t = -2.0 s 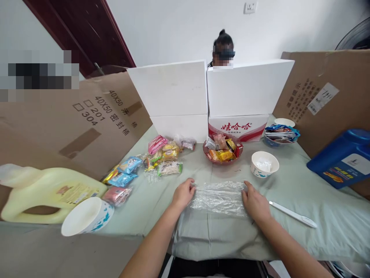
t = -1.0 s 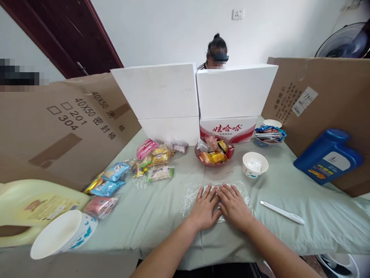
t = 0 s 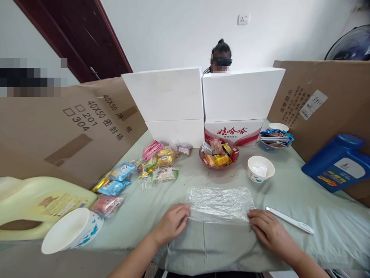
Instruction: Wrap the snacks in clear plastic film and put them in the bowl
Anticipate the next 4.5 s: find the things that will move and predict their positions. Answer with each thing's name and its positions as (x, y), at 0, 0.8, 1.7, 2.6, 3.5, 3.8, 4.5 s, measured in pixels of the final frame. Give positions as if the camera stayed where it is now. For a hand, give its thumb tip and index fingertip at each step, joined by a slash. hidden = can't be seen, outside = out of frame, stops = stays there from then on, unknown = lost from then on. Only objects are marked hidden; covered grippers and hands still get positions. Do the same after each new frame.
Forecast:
clear plastic film sheet: (220, 205) (213, 204) (213, 205) (230, 216) (227, 211) (228, 211) (231, 207)
left hand: (184, 216)/(189, 219) (185, 198)/(187, 194) (203, 213)/(200, 194) (228, 242)/(234, 241) (221, 208)/(226, 207) (226, 206)/(230, 207) (225, 208)/(233, 205)
right hand: (254, 225)/(249, 224) (240, 199)/(240, 200) (224, 221)/(227, 197) unknown

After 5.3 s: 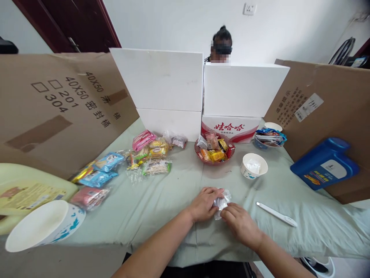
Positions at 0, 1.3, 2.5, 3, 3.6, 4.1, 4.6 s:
clear plastic film sheet: (221, 202) (216, 196) hidden hidden hidden hidden hidden
green-edged cracker packet: (156, 168) (156, 168) (156, 168) (156, 168) (155, 170) (175, 176) (208, 194)
white utility knife: (277, 214) (277, 214) (277, 214) (272, 212) (267, 210) (262, 207) (221, 198)
left hand: (218, 208)/(226, 192) (216, 205)/(218, 201) (210, 196)/(213, 195) (168, 175)/(155, 163) (169, 166)/(171, 168) (171, 174)/(173, 175) (208, 197)/(200, 184)
right hand: (225, 215)/(220, 216) (222, 196)/(216, 193) (247, 156)/(251, 164) unknown

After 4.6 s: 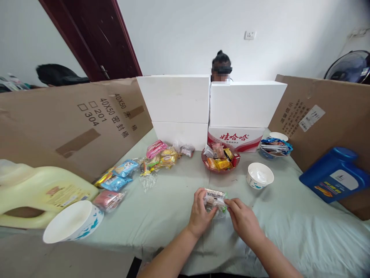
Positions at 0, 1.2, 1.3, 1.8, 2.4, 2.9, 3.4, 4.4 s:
clear plastic film sheet: (216, 213) (218, 224) (219, 230) (222, 230) (216, 220) (218, 212) (214, 212) (216, 220)
green-edged cracker packet: (214, 201) (221, 209) (221, 209) (222, 208) (214, 208) (214, 215) (207, 167) (246, 191)
white utility knife: (227, 205) (287, 228) stops
left hand: (214, 204)/(207, 190) (198, 225)/(202, 228) (203, 257)/(202, 255) (217, 221)/(216, 197) (205, 214)/(214, 199) (204, 233)/(218, 216) (206, 167)/(210, 163) (242, 193)/(245, 188)
right hand: (229, 208)/(223, 202) (231, 232)/(229, 237) (231, 249)/(231, 252) (233, 213)/(232, 201) (228, 213)/(226, 195) (226, 214)/(224, 199) stops

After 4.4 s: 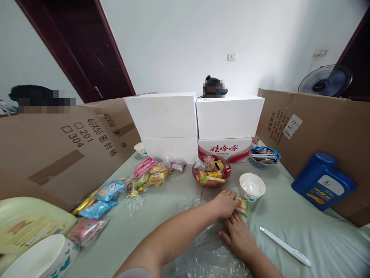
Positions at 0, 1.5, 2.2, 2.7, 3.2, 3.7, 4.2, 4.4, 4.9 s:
clear plastic film sheet: (209, 243) (210, 233) (209, 238) (209, 245) (206, 233) (204, 234) (204, 232) (206, 231) (209, 232)
green-edged cracker packet: (239, 205) (212, 178) stops
right hand: (221, 232)/(219, 216) (220, 232)/(218, 213) (218, 234)/(221, 209) outside (237, 232)/(236, 226) (235, 224)/(235, 216) (235, 220)/(234, 214) (234, 219)/(232, 214) (221, 223)/(219, 213)

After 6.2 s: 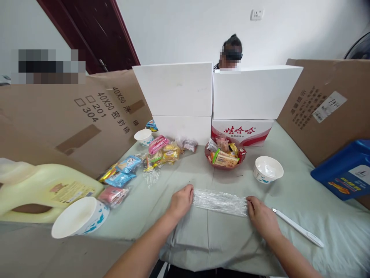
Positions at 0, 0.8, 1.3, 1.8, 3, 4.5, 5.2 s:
clear plastic film sheet: (220, 203) (223, 200) (236, 230) (229, 214) (227, 216) (222, 205) (222, 204)
left hand: (190, 192)/(192, 192) (216, 213)/(214, 193) (233, 219)/(231, 203) (226, 221)/(232, 214) (221, 208)/(230, 200) (217, 209)/(224, 188) (220, 206)/(223, 199)
right hand: (250, 203)/(246, 201) (229, 214)/(231, 193) (259, 264)/(252, 255) (236, 211)/(235, 219) (237, 227)/(233, 215) (226, 198)/(225, 201) (226, 205)/(225, 195)

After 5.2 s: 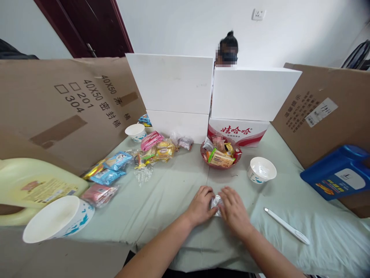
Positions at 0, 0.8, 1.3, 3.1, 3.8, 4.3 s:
clear plastic film sheet: (217, 204) (214, 205) (257, 166) hidden hidden hidden
pink snack packet in film: (151, 141) (151, 141) (151, 141) (184, 170) (214, 201) (215, 201)
white utility knife: (287, 226) (287, 226) (287, 226) (287, 226) (270, 217) (262, 212)
left hand: (215, 206)/(217, 198) (206, 195)/(211, 194) (207, 195)/(211, 195) (177, 166)/(179, 162) (199, 202)/(200, 199) (210, 209)/(207, 189)
right hand: (220, 204)/(219, 194) (217, 210)/(213, 197) (257, 171)/(252, 166) unknown

